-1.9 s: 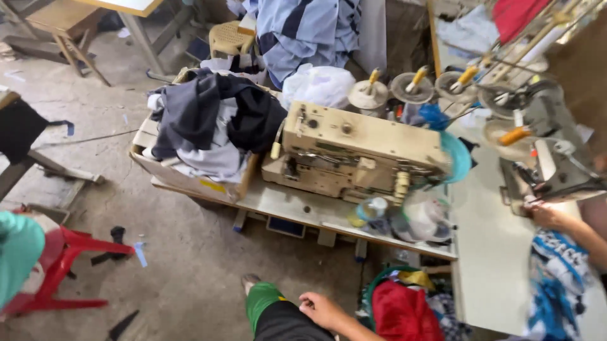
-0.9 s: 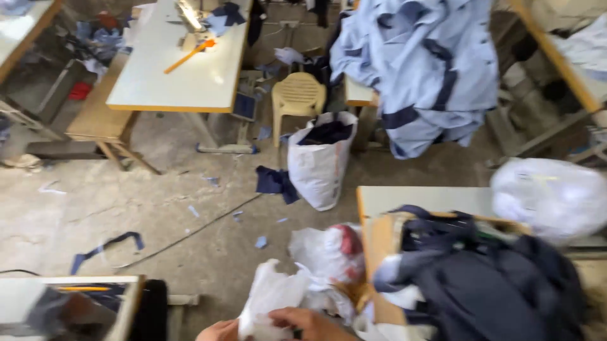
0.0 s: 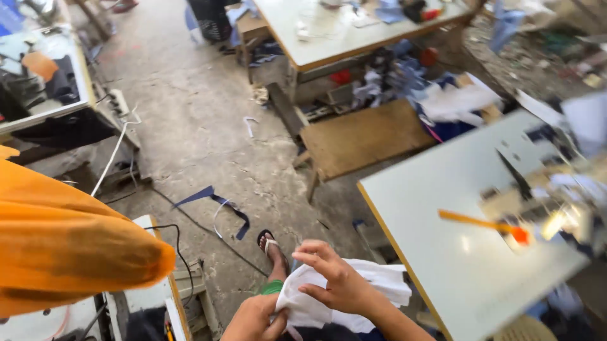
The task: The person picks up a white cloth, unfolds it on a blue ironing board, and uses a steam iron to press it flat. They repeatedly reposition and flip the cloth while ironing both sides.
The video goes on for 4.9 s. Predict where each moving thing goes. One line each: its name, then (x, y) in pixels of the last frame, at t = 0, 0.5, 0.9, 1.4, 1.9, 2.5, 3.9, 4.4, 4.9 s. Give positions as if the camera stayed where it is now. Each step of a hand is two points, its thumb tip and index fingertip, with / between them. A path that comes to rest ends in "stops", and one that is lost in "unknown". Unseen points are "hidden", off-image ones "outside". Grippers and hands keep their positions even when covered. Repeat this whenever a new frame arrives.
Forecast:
white cloth: (332, 301) (245, 106) (184, 7) outside outside outside outside outside outside
left hand: (285, 315)/(290, 309) (236, 102)/(239, 97) (181, 12)/(174, 8) outside outside outside outside (19, 2)/(28, 3) outside
right hand: (300, 288)/(294, 256) (253, 99)/(254, 102) outside/(185, 1) outside outside outside outside outside outside

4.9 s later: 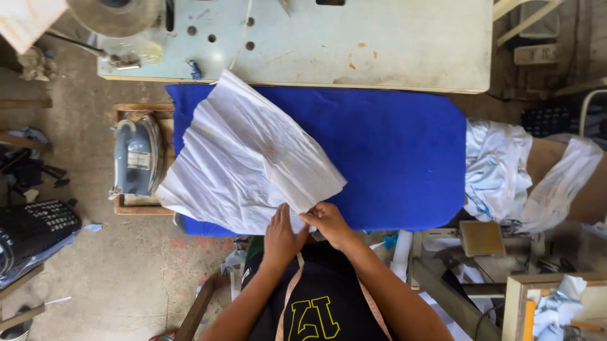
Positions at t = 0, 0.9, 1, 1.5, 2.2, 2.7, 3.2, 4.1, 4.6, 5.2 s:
white cloth: (247, 161) (301, 177) (341, 184) (406, 171) (287, 154) (304, 131) (288, 88) (289, 190) (293, 183) (289, 171)
left hand: (308, 226)/(288, 203) (362, 218)/(363, 198) (406, 245)/(393, 190) (331, 205)/(333, 199) (215, 190)/(211, 193) (209, 113)/(210, 119) (203, 144)/(203, 143) (214, 238)/(208, 235) (261, 134)/(261, 118) (256, 128)/(255, 109)
right hand: (301, 215)/(305, 214) (379, 197)/(376, 190) (436, 191)/(425, 182) (358, 140)/(364, 137) (348, 195)/(374, 184) (399, 143)/(403, 144) (386, 166)/(397, 166) (358, 254)/(368, 246) (344, 135)/(349, 125) (330, 124)/(349, 102)

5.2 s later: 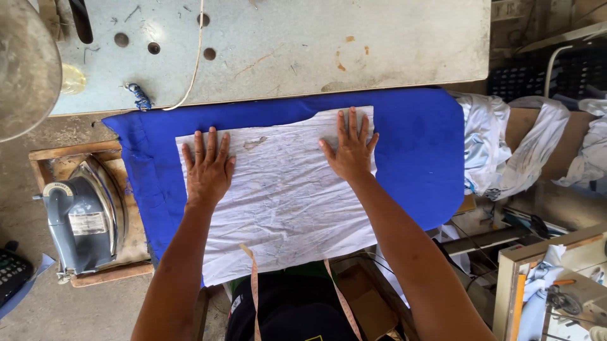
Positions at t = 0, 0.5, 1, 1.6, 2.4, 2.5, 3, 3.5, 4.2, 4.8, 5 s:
blue and chrome iron: (82, 218) (82, 218) (82, 218) (82, 218) (96, 218) (89, 218) (84, 223) (88, 225) (83, 217) stops
left hand: (234, 157)/(228, 134) (265, 228)/(258, 208) (282, 242)/(277, 222) (277, 253)/(270, 234) (87, 192)/(60, 188) (83, 194)/(54, 173) (79, 195)/(82, 169) (87, 192)/(69, 169) (156, 241)/(164, 241) (205, 263)/(202, 265) (207, 268)/(184, 267)
right hand: (322, 141)/(340, 112) (342, 123)/(338, 108) (324, 108)/(322, 98) (328, 116)/(329, 107) (328, 267)/(333, 251) (323, 265)/(329, 249) (309, 265)/(317, 251) (302, 270)/(310, 254) (327, 272)/(335, 257) (364, 230)/(367, 230) (365, 239)/(369, 237)

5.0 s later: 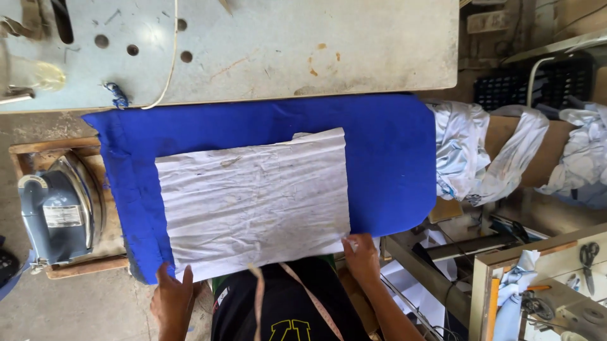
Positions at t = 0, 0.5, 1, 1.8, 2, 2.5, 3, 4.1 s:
white cloth: (256, 205) (253, 206) (254, 206) (255, 199) (256, 200) (254, 194) (256, 196) (269, 201)
left hand: (187, 267)/(165, 265) (304, 173)/(304, 156) (303, 169)/(302, 151) (306, 140)/(311, 132) (308, 128)/(309, 128) (307, 128)/(305, 126) (320, 131)/(318, 126) (167, 181)/(150, 159)
right hand: (344, 241)/(349, 239) (305, 142)/(305, 134) (307, 133)/(306, 124) (320, 155)/(323, 139) (320, 154)/(323, 139) (313, 153)/(324, 134) (315, 155)/(325, 134) (315, 157)/(330, 135)

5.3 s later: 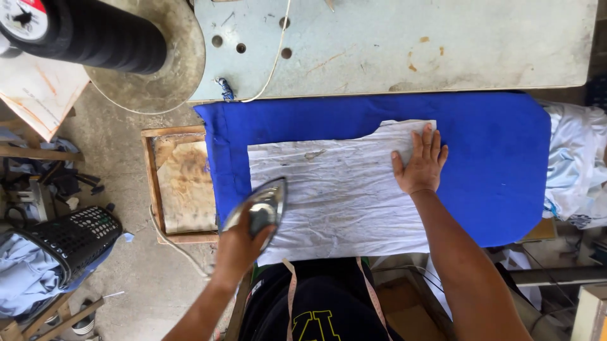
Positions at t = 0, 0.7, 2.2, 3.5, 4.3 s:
blue and chrome iron: (256, 214) (263, 185) (255, 187) (310, 173) (324, 191)
left hand: (278, 229)/(253, 204) (272, 176)/(247, 167) (262, 181)/(241, 172) (327, 168)/(304, 149) (344, 199)/(323, 174)
right hand: (394, 153)/(413, 133) (393, 155)/(412, 135) (393, 155)/(413, 136) (391, 155)/(410, 136) (389, 129)/(390, 127)

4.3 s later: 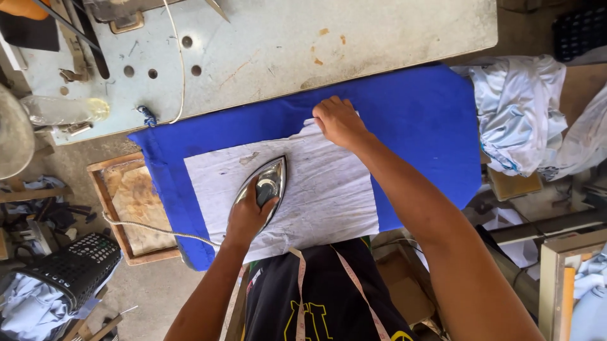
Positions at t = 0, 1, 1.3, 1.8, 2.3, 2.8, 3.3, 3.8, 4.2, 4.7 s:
blue and chrome iron: (262, 193) (268, 185) (272, 168) (284, 162) (288, 166) (290, 163) (289, 169) (291, 166) (293, 161) (299, 148)
left hand: (278, 199)/(257, 178) (285, 190)/(264, 169) (288, 170)/(269, 149) (302, 162)/(284, 143) (308, 166)/(289, 146) (312, 166)/(292, 146) (309, 172)/(290, 152) (310, 168)/(292, 148) (314, 164)/(295, 144) (319, 148)/(302, 130)
right hand: (319, 121)/(319, 119) (316, 122)/(316, 120) (318, 121)/(313, 109) (323, 117)/(318, 104) (315, 121)/(313, 117) (350, 107)/(340, 99) (345, 126)/(345, 123) (339, 120)/(335, 107) (338, 117)/(336, 113) (344, 113)/(348, 106)

